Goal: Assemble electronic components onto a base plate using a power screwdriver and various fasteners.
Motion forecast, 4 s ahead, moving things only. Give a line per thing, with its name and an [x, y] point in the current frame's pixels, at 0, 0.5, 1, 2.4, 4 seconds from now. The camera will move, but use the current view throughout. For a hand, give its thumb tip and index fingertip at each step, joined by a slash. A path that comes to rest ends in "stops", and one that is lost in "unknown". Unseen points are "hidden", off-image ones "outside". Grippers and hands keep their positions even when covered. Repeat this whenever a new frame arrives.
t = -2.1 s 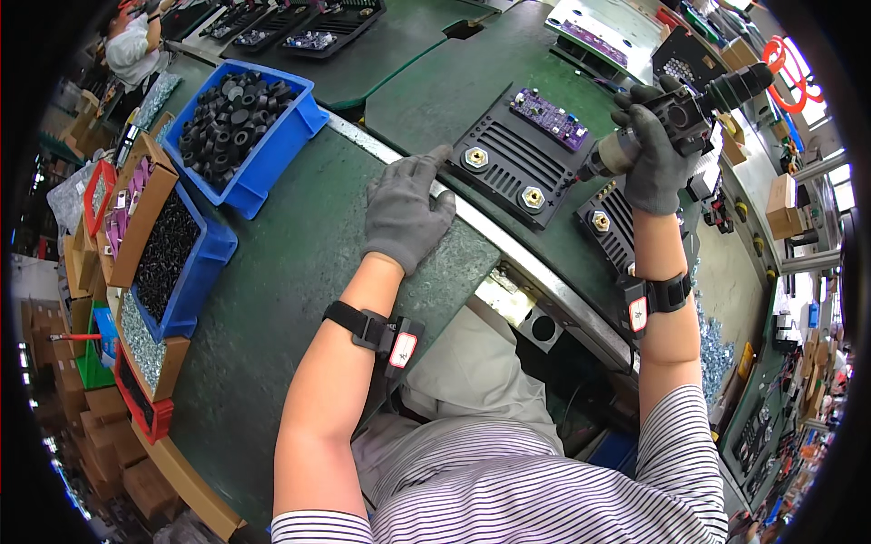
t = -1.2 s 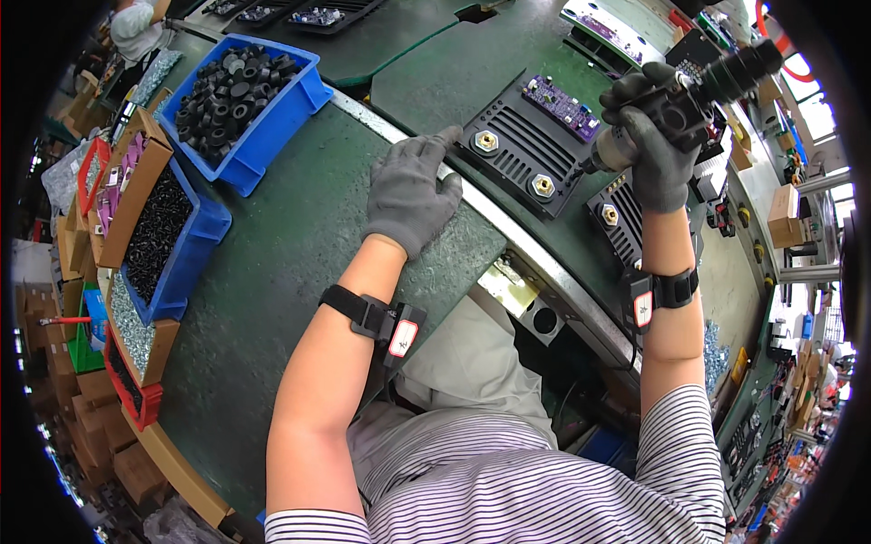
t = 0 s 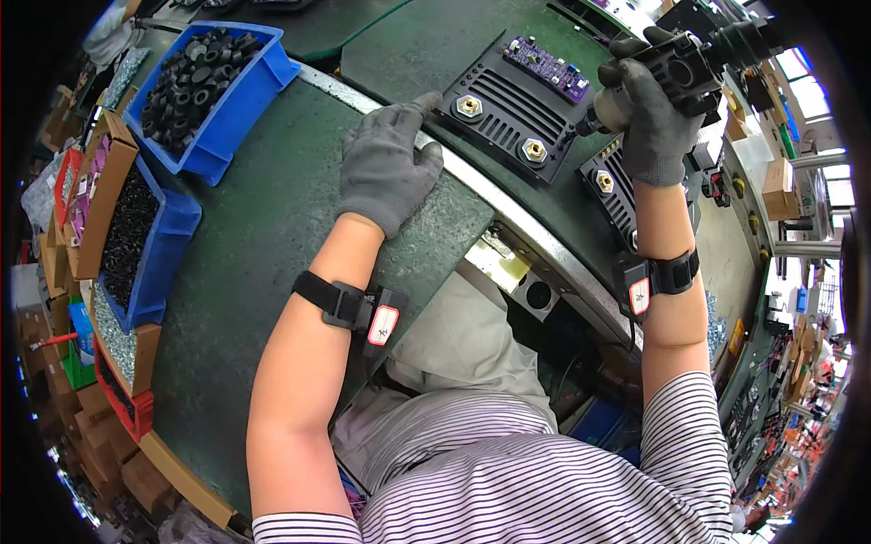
pneumatic screwdriver with orange coiled hose: [663, 78] [658, 68] [658, 68] [762, 235] [761, 234]
right hand: [633, 66]/[646, 33] [628, 60]/[636, 29] [630, 57]/[635, 27] [752, 221]/[761, 205] [751, 221]/[754, 205]

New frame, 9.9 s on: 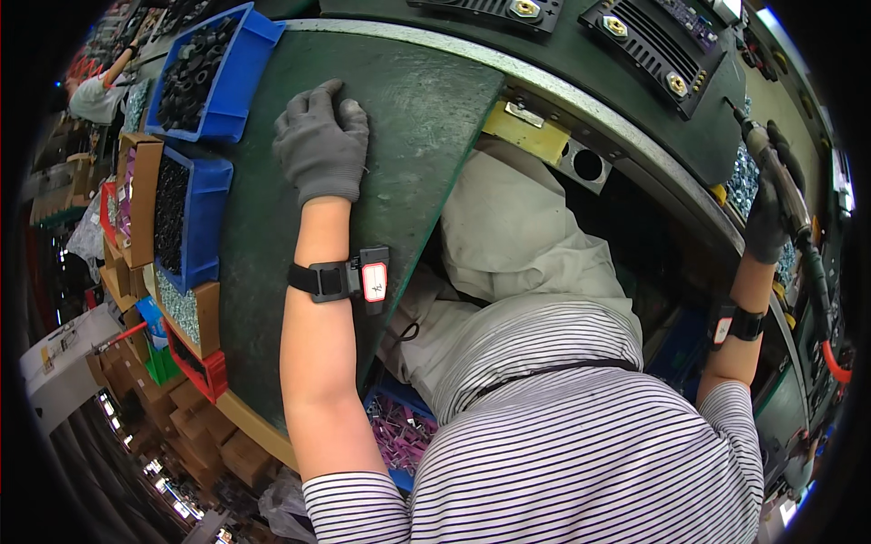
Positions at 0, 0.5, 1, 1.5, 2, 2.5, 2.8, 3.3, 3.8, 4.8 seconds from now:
pneumatic screwdriver with orange coiled hose: [784, 186] [785, 171] [786, 168] [787, 175] [784, 168] [786, 170] [785, 174] [781, 173] [739, 228] [766, 224]
left hand: [349, 103]/[334, 85] [350, 100]/[333, 84] [343, 101]/[335, 90] [468, 262]/[460, 241] [449, 205]/[424, 195] [427, 196]/[405, 185] [414, 215]/[396, 209] [415, 235]/[400, 226] [717, 255]/[700, 274] [746, 279]/[722, 249]
right hand: [769, 170]/[780, 141] [785, 172]/[778, 142] [804, 195]/[799, 159] [796, 187]/[792, 151] [794, 184]/[789, 151] [791, 187]/[790, 151] [794, 187]/[789, 149] [787, 182]/[787, 152] [728, 191]/[736, 177] [772, 203]/[765, 197]

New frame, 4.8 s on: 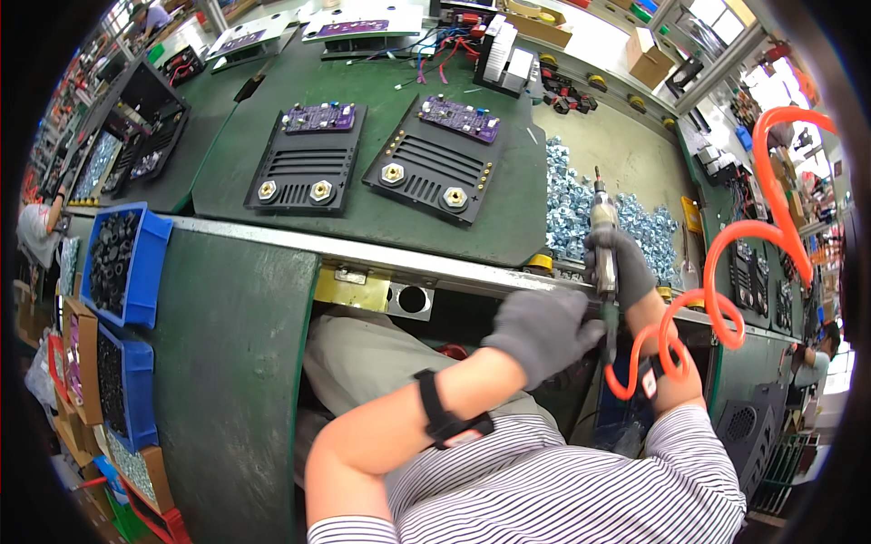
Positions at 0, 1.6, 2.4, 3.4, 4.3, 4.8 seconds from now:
pneumatic screwdriver with orange coiled hose: [604, 256] [630, 218] [631, 225] [630, 224] [580, 256] [582, 254]
left hand: [590, 320]/[557, 309] [296, 255]/[289, 245] [298, 252]/[293, 243] [296, 253]/[290, 245] [291, 259]/[288, 250] unknown
right hand: [601, 235]/[594, 233] [613, 189]/[612, 197] [611, 187]/[610, 195] [609, 187]/[607, 195] [566, 263]/[559, 228] [568, 269]/[563, 233]

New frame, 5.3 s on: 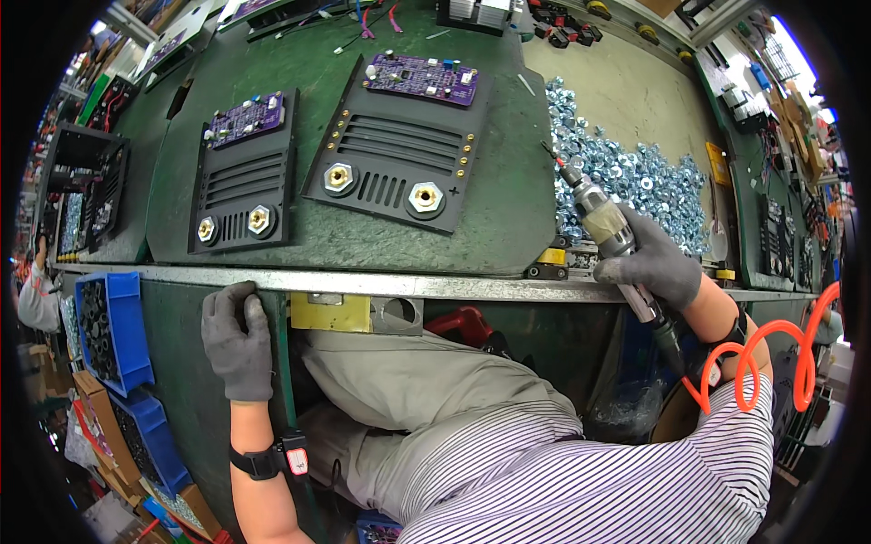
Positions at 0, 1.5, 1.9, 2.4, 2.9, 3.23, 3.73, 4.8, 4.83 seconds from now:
pneumatic screwdriver with orange coiled hose: [619, 252] [571, 395] [567, 400] [560, 395] [543, 399] [542, 417] [452, 374] [393, 330] [393, 330]
left hand: [252, 300]/[248, 290] [558, 396]/[557, 343] [563, 407]/[559, 356] [536, 370]/[535, 329] [453, 322]/[467, 306] [267, 356]/[263, 342] [220, 358]/[211, 345] stops
right hand: [602, 274]/[591, 221] [561, 430]/[549, 349] [558, 430]/[545, 352] [555, 434]/[537, 347] [545, 440]/[503, 356] [535, 429]/[513, 396] [405, 344]/[421, 348] outside outside

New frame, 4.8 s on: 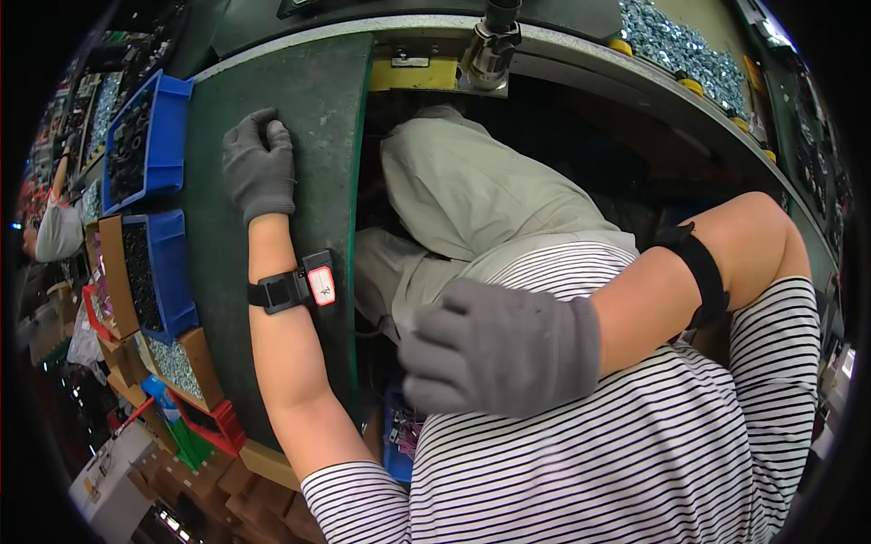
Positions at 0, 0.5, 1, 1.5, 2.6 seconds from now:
dark metal vented cover: hidden hidden [813, 346] [808, 310] hidden
left hand: [276, 124]/[268, 115] [335, 82]/[302, 47] [333, 93]/[316, 39] [351, 88]/[323, 37] [363, 97]/[318, 59]
right hand: [449, 362]/[435, 356] [792, 193]/[806, 180] [811, 317]/[822, 315] [814, 298]/[828, 292] unknown

